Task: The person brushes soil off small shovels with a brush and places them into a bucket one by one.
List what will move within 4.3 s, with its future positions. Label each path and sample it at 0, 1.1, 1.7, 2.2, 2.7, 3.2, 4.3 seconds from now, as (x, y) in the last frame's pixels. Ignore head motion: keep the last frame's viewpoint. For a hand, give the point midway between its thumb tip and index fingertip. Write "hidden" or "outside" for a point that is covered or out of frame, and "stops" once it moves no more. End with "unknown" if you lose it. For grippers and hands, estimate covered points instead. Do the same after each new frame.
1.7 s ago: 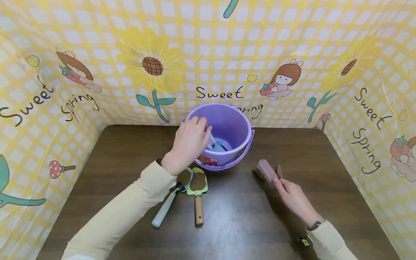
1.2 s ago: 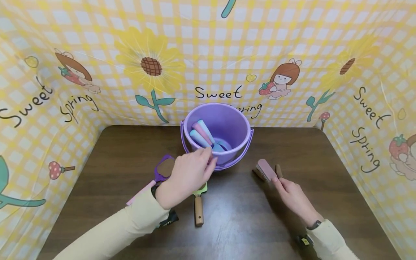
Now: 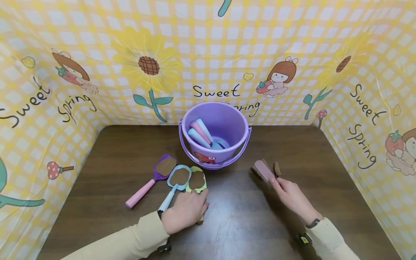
pink cleaning brush: (265, 173) (265, 174) (264, 174) (259, 175) (248, 179) (252, 176) (256, 172)
green shovel with wooden handle: (196, 191) (210, 196) (220, 190) (229, 185) (235, 180) stops
left hand: (198, 199) (198, 202) (208, 198) (217, 191) (224, 187) stops
right hand: (264, 184) (264, 185) (263, 185) (261, 187) (248, 190) (252, 188) (255, 185)

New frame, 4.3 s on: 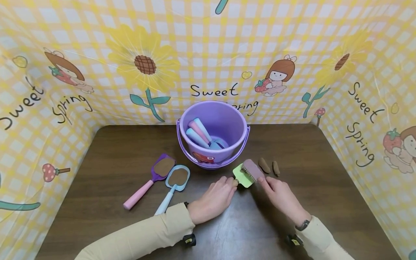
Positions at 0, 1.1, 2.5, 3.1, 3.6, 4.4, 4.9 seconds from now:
pink cleaning brush: (255, 172) (254, 175) (257, 172) (255, 173) (249, 175) (259, 170) (265, 165)
right hand: (254, 184) (255, 187) (256, 184) (255, 184) (249, 187) (259, 182) (265, 179)

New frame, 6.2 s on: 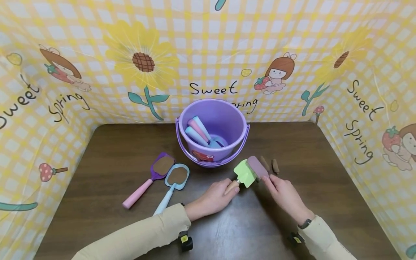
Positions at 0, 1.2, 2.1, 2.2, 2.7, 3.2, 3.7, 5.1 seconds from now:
pink cleaning brush: (259, 169) (255, 171) (264, 168) (258, 170) (265, 165) (274, 159) (273, 162) (265, 168)
green shovel with wooden handle: (238, 182) (240, 183) (240, 182) (240, 182) (241, 182) (236, 167) (213, 128) (207, 141)
left hand: (228, 189) (229, 191) (229, 190) (230, 191) (231, 191) (219, 171) (205, 134) (192, 129)
right hand: (259, 183) (256, 184) (262, 183) (259, 184) (264, 181) (271, 176) (270, 179) (264, 183)

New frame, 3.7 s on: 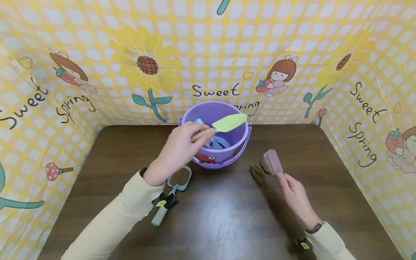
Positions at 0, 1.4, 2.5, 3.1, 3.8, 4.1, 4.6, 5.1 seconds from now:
pink cleaning brush: (274, 163) (267, 170) (265, 170) (263, 169) (261, 170) (260, 171) (258, 173) (256, 175)
green shovel with wooden handle: (215, 129) (209, 142) stops
light blue shovel: (174, 190) (174, 190) (174, 190) (177, 186) (174, 188) (176, 189) (191, 194) (215, 196)
left hand: (207, 135) (195, 130) (186, 132) (174, 178) (164, 196) (164, 195) (178, 198) (200, 200)
right hand: (271, 181) (266, 184) (265, 184) (262, 183) (261, 185) (260, 185) (259, 187) (257, 188)

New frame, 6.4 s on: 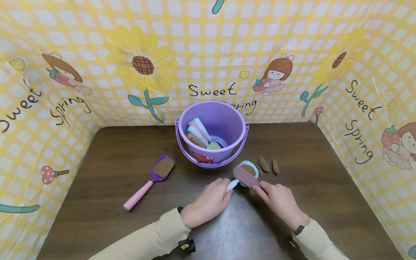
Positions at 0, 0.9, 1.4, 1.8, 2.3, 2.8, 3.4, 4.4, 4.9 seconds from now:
pink cleaning brush: (247, 178) (249, 174) (246, 174) (254, 170) (250, 171) (245, 174) (255, 166) (255, 168) (259, 166)
right hand: (251, 191) (251, 189) (249, 186) (252, 183) (250, 185) (247, 187) (254, 181) (255, 182) (258, 180)

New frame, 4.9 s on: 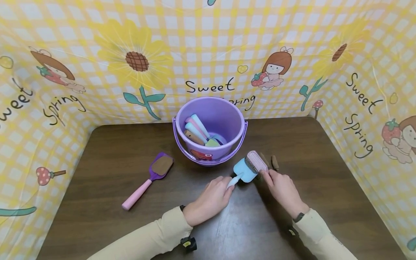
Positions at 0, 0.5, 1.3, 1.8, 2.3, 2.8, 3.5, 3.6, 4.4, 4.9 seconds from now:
pink cleaning brush: (258, 162) (265, 162) (250, 171) (249, 172) (257, 165) (261, 164) (269, 158) (266, 161) (263, 164) (263, 163)
right hand: (257, 177) (263, 174) (251, 184) (252, 183) (257, 180) (261, 178) (268, 175) (264, 177) (261, 178) (261, 177)

